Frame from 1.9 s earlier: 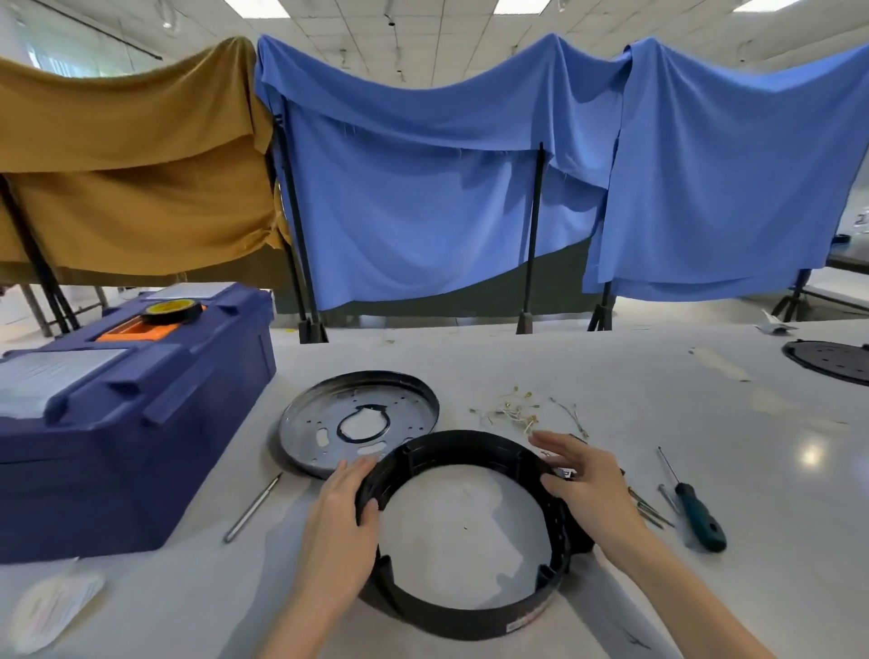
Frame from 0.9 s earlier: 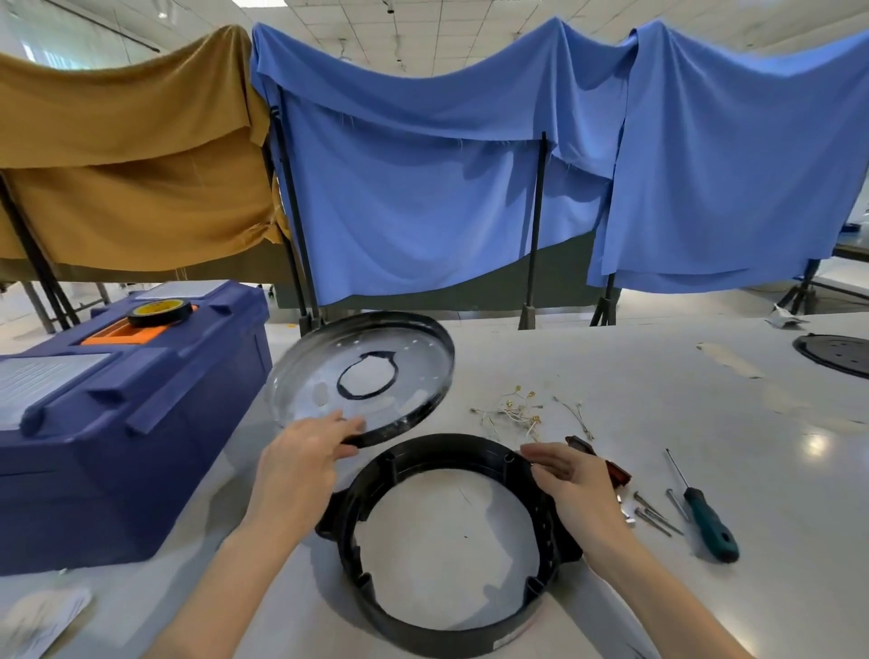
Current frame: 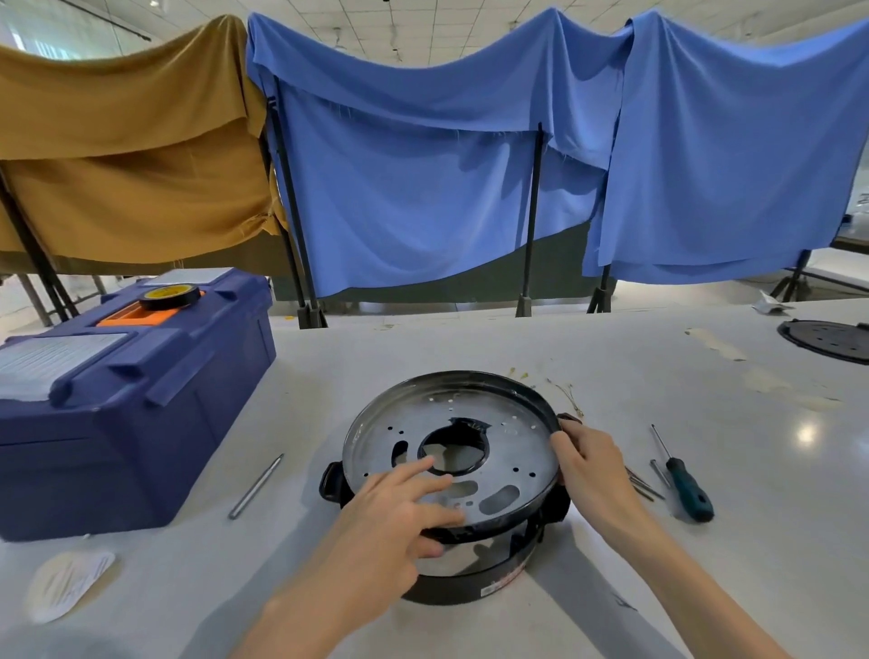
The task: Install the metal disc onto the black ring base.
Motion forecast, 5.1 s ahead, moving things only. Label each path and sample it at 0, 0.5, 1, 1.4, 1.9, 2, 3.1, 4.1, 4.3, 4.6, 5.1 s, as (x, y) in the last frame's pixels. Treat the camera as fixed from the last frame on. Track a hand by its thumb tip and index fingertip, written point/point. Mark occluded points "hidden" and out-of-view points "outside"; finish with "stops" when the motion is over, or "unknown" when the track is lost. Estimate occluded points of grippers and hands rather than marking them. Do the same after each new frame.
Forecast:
perforated metal disc: (452, 451) (458, 459) (456, 467) (443, 472) (435, 471) (433, 469) (431, 475) (426, 470) stops
long silver screw: hidden hidden hidden hidden hidden hidden hidden hidden hidden (555, 432) (505, 431)
left hand: (448, 527)/(483, 495) (482, 540)/(498, 505) (525, 534)/(508, 502) (508, 549)/(501, 504) (497, 539)/(500, 503) (502, 528)/(502, 499) (514, 523)/(511, 487) (501, 498)/(509, 474) (499, 494)/(509, 474) (507, 462)/(519, 433) (499, 432)/(513, 428)
right hand: (557, 438)/(565, 459) (554, 428)/(548, 449) (547, 436)/(537, 436) (536, 443)/(537, 459) (525, 436)/(517, 429) (522, 445)/(511, 427) (528, 444)/(522, 456) (633, 488)/(633, 487) (630, 468)/(630, 473) (556, 445)/(563, 443) (501, 435)/(508, 433)

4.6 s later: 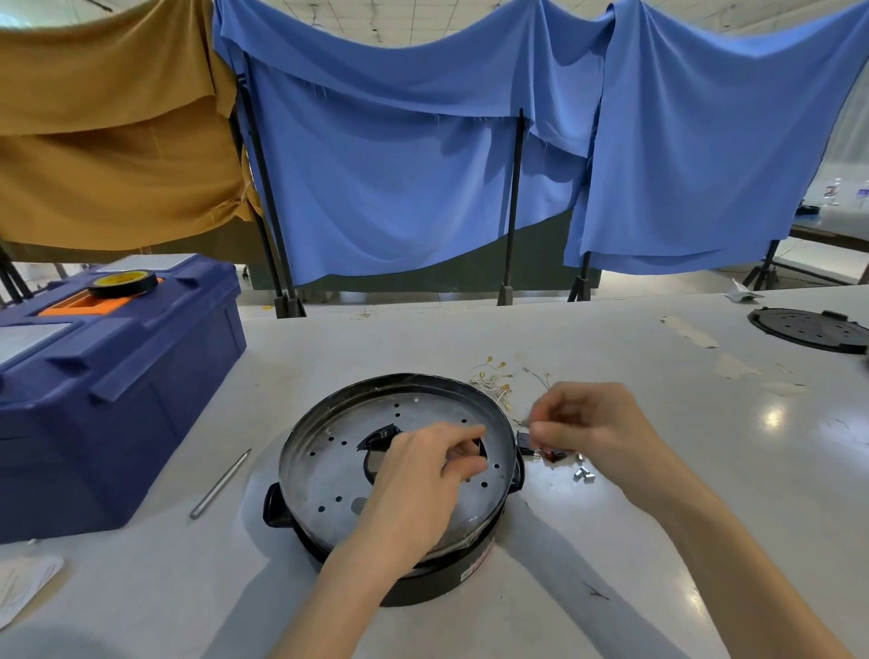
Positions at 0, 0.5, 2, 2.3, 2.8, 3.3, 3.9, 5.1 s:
perforated metal disc: (396, 462) (396, 462) (394, 464) (394, 464) (387, 453) (371, 465) (376, 473) (382, 482)
long silver screw: (528, 423) (477, 423) hidden hidden hidden (495, 489) stops
left hand: (479, 454)/(493, 425) (471, 424)/(484, 420) (485, 434)/(503, 433) (489, 434)/(507, 426) (483, 425)/(499, 416) (467, 460)/(482, 469) (469, 471)/(481, 485) (479, 492)/(485, 493)
right hand: (530, 436)/(536, 435) (472, 427)/(480, 425) (511, 436)/(489, 438) (512, 435)/(495, 433) (506, 418)/(500, 425) (494, 442)/(493, 449) (499, 458)/(495, 463) (512, 473)/(503, 476)

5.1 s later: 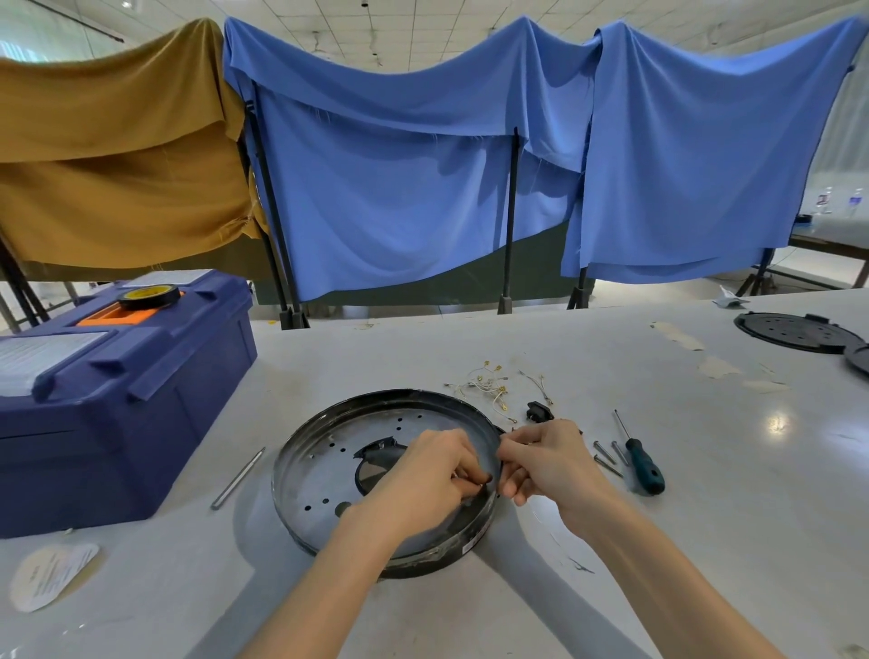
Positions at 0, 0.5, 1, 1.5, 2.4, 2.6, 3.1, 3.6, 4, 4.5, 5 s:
perforated metal disc: (387, 472) (398, 458) (402, 457) stops
left hand: (475, 478)/(480, 480) (473, 485)/(495, 462) (471, 495)/(472, 442) (468, 497)/(479, 449) (345, 427)/(311, 394) (313, 438)/(313, 422) (306, 439)/(313, 405) (306, 447)/(313, 402) (303, 444)/(308, 405) (318, 435)/(304, 407) (510, 522)/(494, 462)
right hand: (504, 461)/(497, 463) (524, 425)/(525, 451) (514, 407)/(516, 453) (504, 435)/(514, 458) (493, 429)/(506, 439) (499, 434)/(498, 438) (503, 441)/(511, 442) (503, 443)/(495, 446) (495, 440)/(491, 441) (492, 437)/(493, 445) (566, 433)/(550, 428)

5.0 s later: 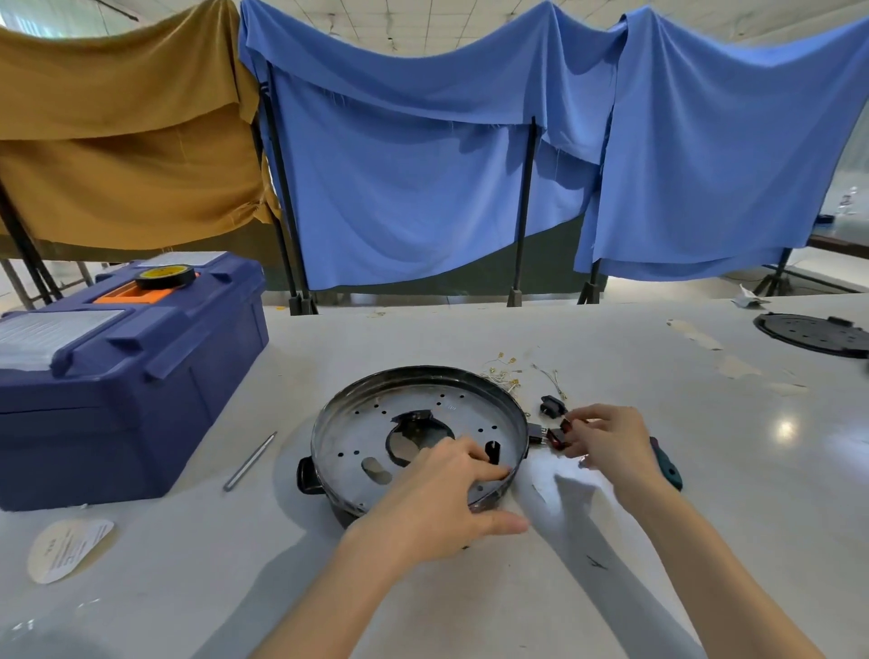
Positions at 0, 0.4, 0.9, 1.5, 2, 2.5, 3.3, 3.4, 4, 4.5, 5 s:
perforated metal disc: (420, 443) (418, 446) (418, 443) (418, 443) (418, 444) (403, 419) (389, 410) (390, 413) (394, 420) (395, 412) (388, 380)
black ring base: (417, 470) (416, 473) (416, 470) (417, 471) (416, 471) (408, 452) (395, 447) (395, 449) (397, 454) (399, 448) (398, 419)
small silver nut: hidden (585, 464) (587, 467) (546, 443) hidden hidden hidden hidden hidden hidden hidden
left hand: (526, 516)/(509, 455) (507, 494)/(510, 468) (502, 490)/(506, 456) (493, 513)/(510, 461) (468, 519)/(507, 461) (460, 486)/(492, 440) (463, 507)/(466, 441) (470, 510)/(463, 455) (456, 522)/(464, 429) (445, 498)/(461, 430) (448, 458)/(455, 378)
right hand: (582, 429)/(565, 423) (587, 465)/(586, 455) (593, 468)/(602, 469) (554, 454)/(552, 458) (529, 459)/(519, 470) (522, 443)/(521, 419) (531, 435)/(525, 409) (530, 437)/(522, 410) (519, 443)/(519, 423) (519, 441)/(517, 419) (516, 399)/(514, 379)

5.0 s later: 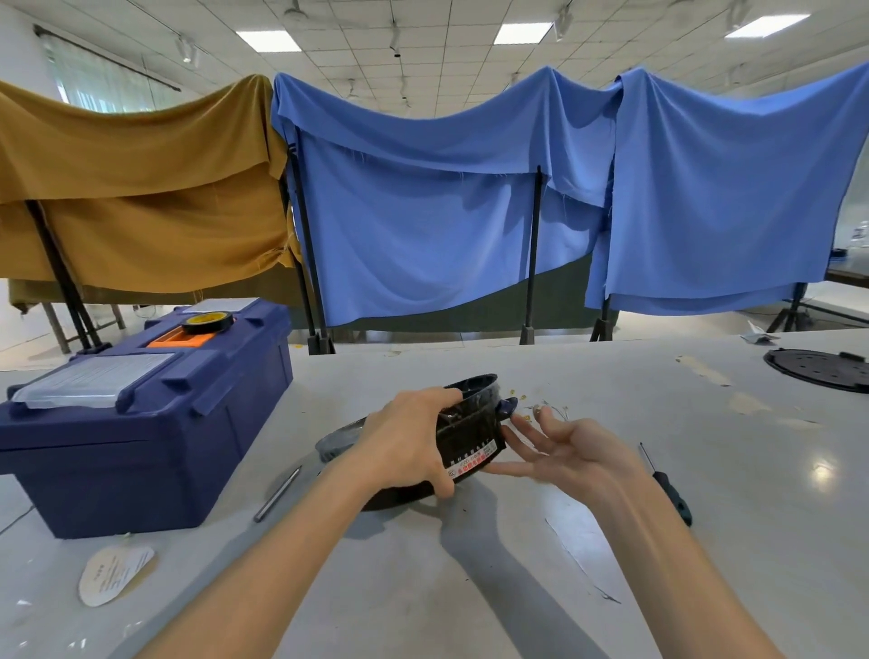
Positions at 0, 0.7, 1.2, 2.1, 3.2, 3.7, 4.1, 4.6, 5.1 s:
perforated metal disc: (407, 416) (425, 383) (402, 354) (397, 351) (414, 365) (420, 422) (433, 451) (434, 460) (436, 462)
black ring base: (417, 451) (414, 425) (396, 408) (394, 402) (405, 412) (426, 454) (433, 480) (432, 489) (435, 489)
small silver nut: hidden hidden (460, 401) (445, 389) hidden hidden hidden hidden hidden
left hand: (463, 489)/(468, 414) (451, 452)/(448, 392) (432, 406)/(421, 334) (425, 396)/(415, 331) (450, 421)/(447, 358) (479, 489)/(486, 410) (477, 517)/(496, 466) (477, 527)/(493, 484) (476, 527)/(500, 483)
right hand: (525, 433)/(522, 414) (485, 442)/(477, 439) (462, 415)/(460, 407) (447, 392)/(447, 386) (463, 428)/(460, 406) (503, 488)/(493, 473) (524, 523)/(531, 508) (528, 507)/(553, 500) (552, 486)/(577, 482)

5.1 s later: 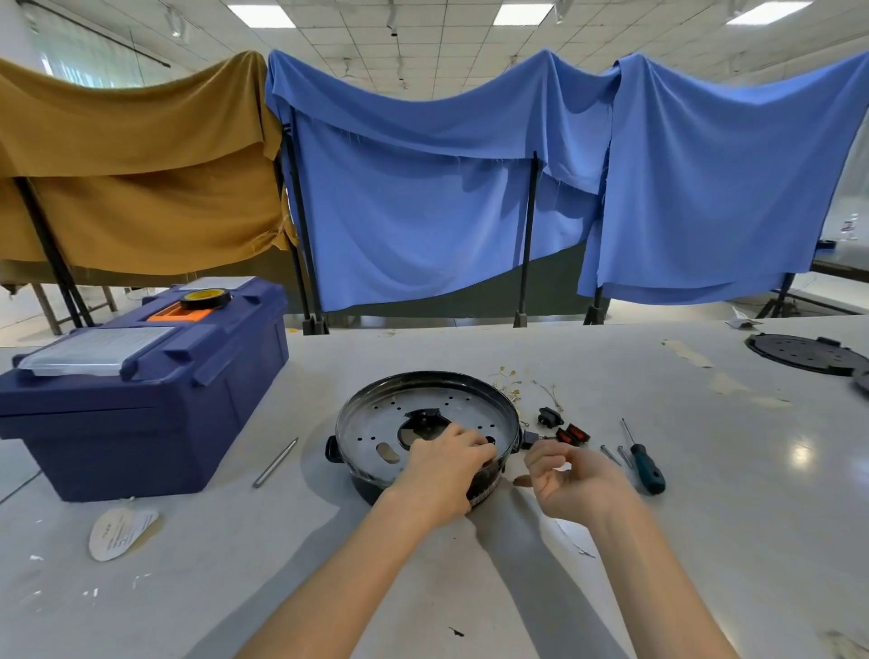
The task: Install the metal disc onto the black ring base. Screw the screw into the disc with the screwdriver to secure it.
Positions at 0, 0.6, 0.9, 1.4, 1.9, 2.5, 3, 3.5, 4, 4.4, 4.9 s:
green-handled screwdriver: (644, 461) (644, 461) (644, 461) (626, 431) (609, 402) (539, 364) (521, 381) (515, 384) (491, 379) (495, 380) (500, 380)
left hand: (464, 489)/(488, 450) (492, 450)/(486, 451) (468, 471)/(474, 440) (470, 471)/(477, 441) (472, 479)/(477, 441) (472, 476)/(478, 446) (473, 474)/(479, 445) (473, 475)/(480, 439) (473, 481)/(502, 447) (469, 483)/(498, 443) (488, 457)/(499, 434)
right hand: (536, 451)/(559, 446) (512, 434)/(500, 421) (506, 425)/(494, 410) (620, 456)/(621, 443) (615, 417)/(600, 389) (551, 353)/(542, 348) (520, 354)/(523, 355) (510, 356)/(511, 358) (505, 344)/(480, 351) (513, 343)/(481, 344) (494, 359)/(497, 351)

